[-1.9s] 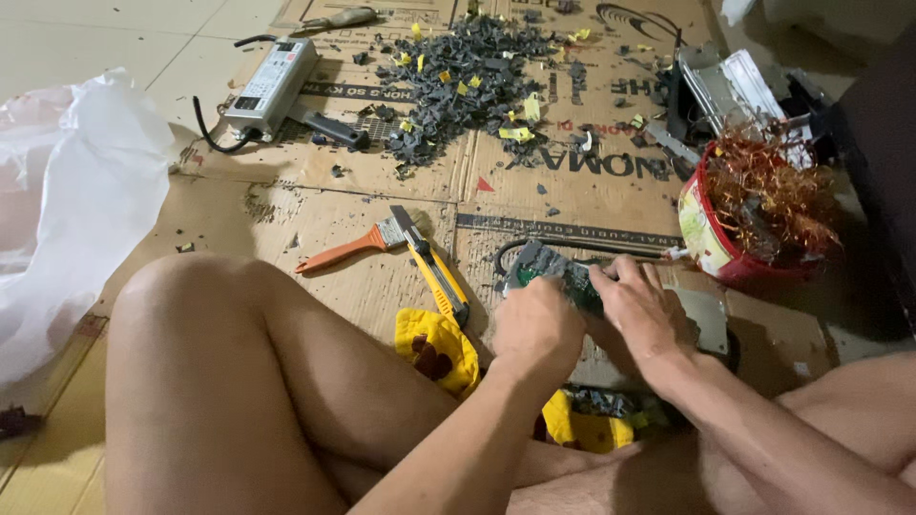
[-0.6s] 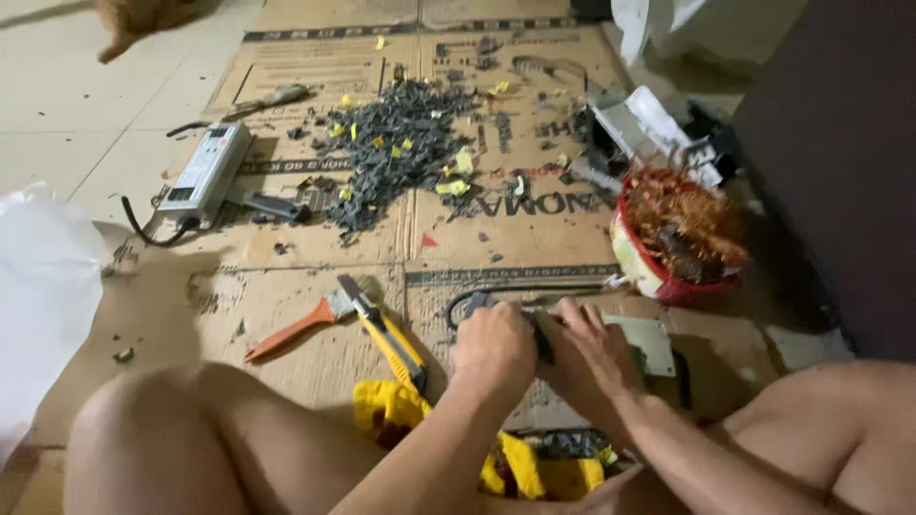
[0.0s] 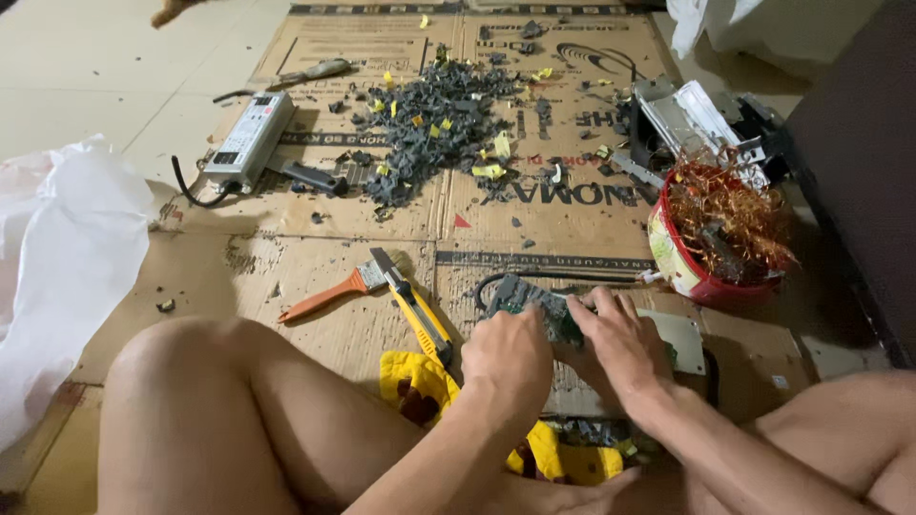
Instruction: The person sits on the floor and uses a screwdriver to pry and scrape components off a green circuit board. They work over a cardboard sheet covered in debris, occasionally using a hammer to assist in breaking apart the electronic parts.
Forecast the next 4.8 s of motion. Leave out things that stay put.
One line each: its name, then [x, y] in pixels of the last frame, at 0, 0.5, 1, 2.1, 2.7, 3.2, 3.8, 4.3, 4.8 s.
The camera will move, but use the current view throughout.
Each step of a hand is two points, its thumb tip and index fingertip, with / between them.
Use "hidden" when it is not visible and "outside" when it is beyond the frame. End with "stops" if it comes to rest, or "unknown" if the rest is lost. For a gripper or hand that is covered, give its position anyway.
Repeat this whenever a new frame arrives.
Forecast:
green circuit board with grey coating: [565, 322] [567, 325] [572, 318] [559, 324] [550, 326] [577, 317] [575, 326] [575, 322] [589, 325]
screwdriver with orange wooden handle: hidden hidden [508, 320] [485, 361] [485, 361] [485, 361] [485, 361] [485, 361] [497, 362]
hammer with wooden handle: hidden hidden hidden hidden outside [325, 340] [388, 308] [425, 275] [414, 302]
left hand: [527, 346]/[532, 337] [528, 346]/[532, 348] [505, 375]/[506, 344] [36, 474]/[41, 420] outside [316, 381]/[306, 399] [398, 384]/[380, 388] [413, 339]/[408, 318] [476, 389]/[482, 371]
right hand: [567, 330]/[580, 310] [572, 344]/[573, 312] [570, 342]/[587, 302] [535, 360]/[558, 283] [534, 362]/[541, 290] [560, 349]/[583, 281] [551, 355]/[579, 287] [562, 349]/[578, 296] [547, 348]/[538, 313]

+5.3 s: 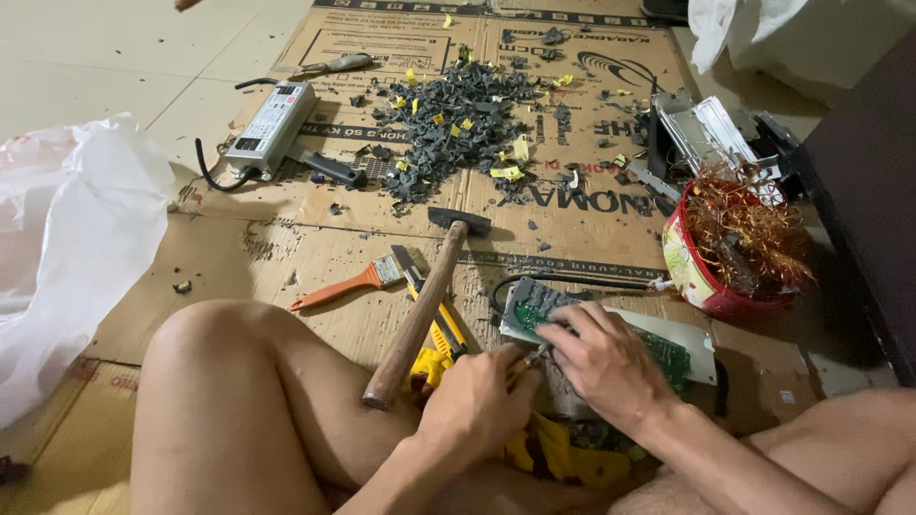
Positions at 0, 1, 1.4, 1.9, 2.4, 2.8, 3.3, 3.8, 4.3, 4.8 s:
screwdriver with orange wooden handle: [522, 365] [526, 352] [515, 354] [524, 356] [525, 359] [528, 360] [531, 350] [527, 355] [543, 303] [575, 282]
hammer with wooden handle: [426, 298] [426, 298] [426, 298] [426, 298] [426, 298] [426, 298] [426, 298] [426, 298] [444, 257] [439, 281]
left hand: [530, 374]/[519, 382] [536, 361]/[513, 373] [516, 359]/[495, 387] [524, 360]/[507, 387] [533, 361]/[511, 385] [530, 366]/[505, 384] [526, 355]/[518, 365] [522, 367]/[512, 382] [477, 308]/[436, 254] [431, 342]/[412, 347]
right hand: [560, 349]/[541, 329] [565, 343]/[566, 320] [552, 337]/[567, 312] [558, 363]/[538, 313] [558, 358]/[550, 345] [557, 353]/[557, 308] [561, 347]/[574, 295] [558, 354]/[575, 293] [566, 333]/[570, 336] [610, 310]/[609, 324]

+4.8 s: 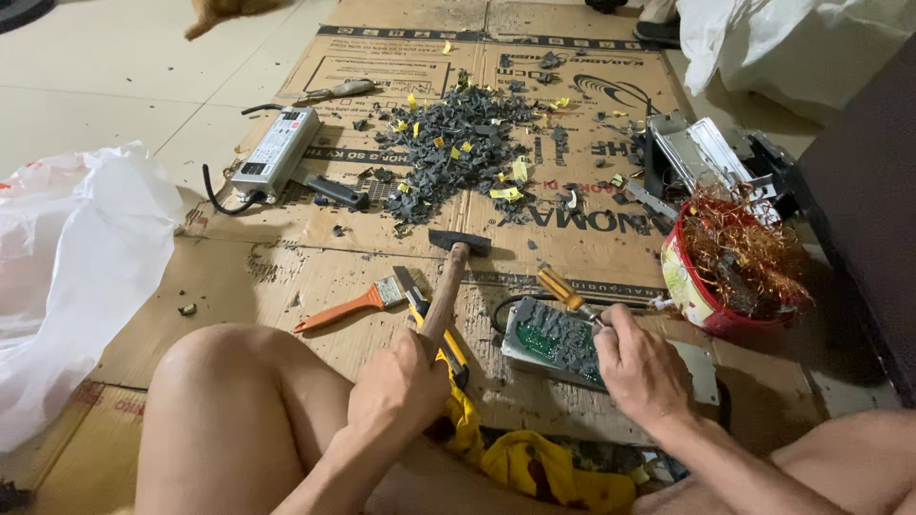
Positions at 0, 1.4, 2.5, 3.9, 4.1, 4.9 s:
screwdriver with orange wooden handle: [575, 302] [585, 292] [585, 283] [538, 256] [533, 247] hidden
hammer with wooden handle: [441, 303] [460, 306] [555, 93] stops
left hand: [433, 364]/[414, 369] [455, 365]/[437, 369] [574, 249]/[556, 267] [541, 275]/[532, 271] [531, 272]/[516, 262] [506, 373]/[519, 381]
right hand: [610, 330]/[610, 344] [617, 324]/[613, 325] [619, 335]/[616, 305] [602, 367]/[601, 324] [615, 377]/[592, 332] [572, 374]/[583, 322]

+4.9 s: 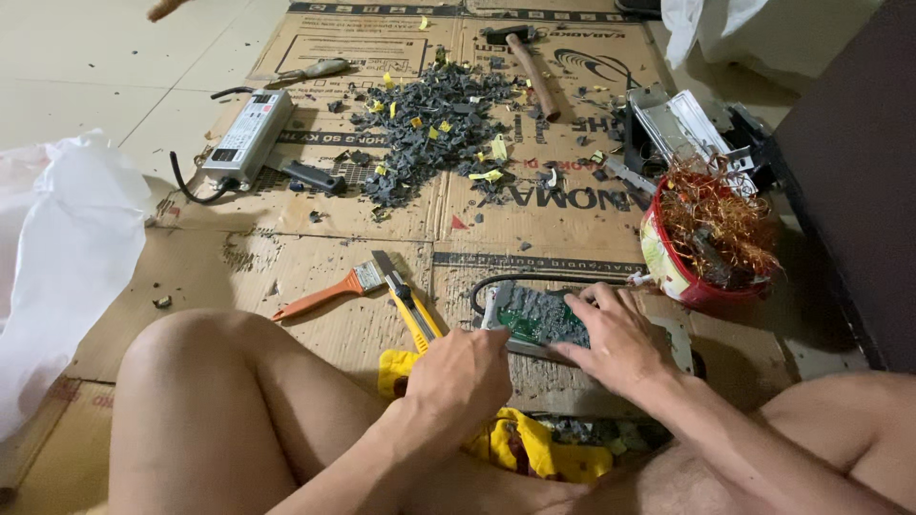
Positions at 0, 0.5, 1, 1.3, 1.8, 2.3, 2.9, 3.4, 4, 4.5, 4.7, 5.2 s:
left hand: [483, 352]/[497, 360] [500, 346]/[515, 342] [515, 346]/[520, 334] [504, 360]/[514, 342] [507, 356]/[517, 346] [510, 355]/[521, 341] [503, 360]/[518, 338] [516, 337]/[533, 324] [513, 361]/[519, 326] [524, 343]/[525, 341] [522, 350]/[531, 337] [519, 342]/[527, 335]
right hand: [552, 351]/[563, 300] [563, 351]/[562, 301] [604, 331]/[564, 301] [558, 350]/[565, 302] [548, 352]/[565, 300] [547, 352]/[563, 305] [565, 350]/[566, 297] [576, 342]/[567, 299] [564, 347]/[568, 295] [587, 327]/[569, 296] [554, 347]/[566, 300] [565, 342]/[568, 296]

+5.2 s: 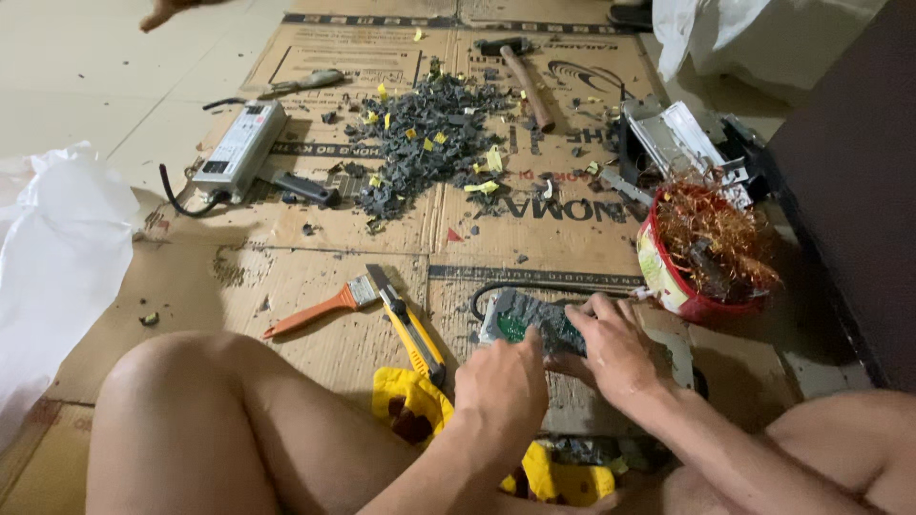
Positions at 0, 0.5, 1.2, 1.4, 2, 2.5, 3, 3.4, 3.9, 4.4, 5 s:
green circuit board with grey coating: [563, 326] [562, 327] [575, 333] [578, 334] [581, 338] stops
left hand: [519, 358]/[526, 351] [497, 372]/[510, 356] [479, 361]/[490, 348] [480, 361]/[491, 357] [482, 367]/[492, 363] [490, 366]/[495, 366] [494, 370]/[501, 363] [493, 370]/[503, 364] [484, 379]/[499, 340] [510, 352]/[518, 342] [523, 335]/[527, 331]
right hand: [564, 356]/[566, 308] [555, 362]/[567, 309] [524, 331]/[520, 295] [519, 339]/[524, 293] [518, 361]/[541, 291] [518, 359]/[541, 294] [517, 360]/[540, 296] [542, 357]/[543, 296] [544, 353]/[541, 297] [538, 356]/[542, 301] [543, 345]/[541, 302]

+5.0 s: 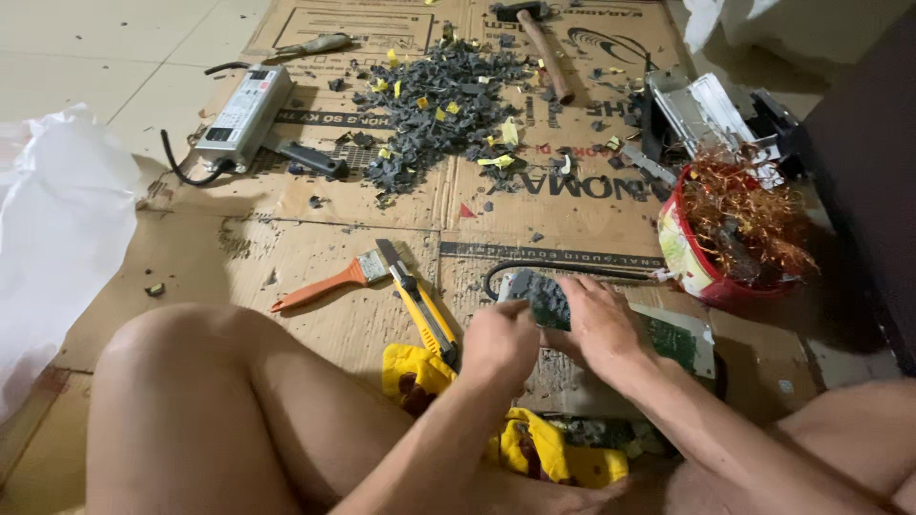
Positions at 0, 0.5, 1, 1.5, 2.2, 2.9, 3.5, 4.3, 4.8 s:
left hand: [537, 317]/[540, 313] [511, 317]/[520, 320] [503, 321]/[516, 328] [504, 321]/[519, 329] [505, 320]/[519, 329] [499, 343]/[510, 331] [501, 337]/[511, 342] [500, 354]/[504, 331] [515, 320]/[516, 319]
right hand: [555, 327]/[554, 283] [530, 329]/[553, 285] [530, 307]/[534, 285] [538, 291]/[535, 287] [527, 302]/[535, 283] [530, 318]/[540, 281] [526, 344]/[544, 280] [531, 334]/[546, 277] [546, 327]/[551, 276]

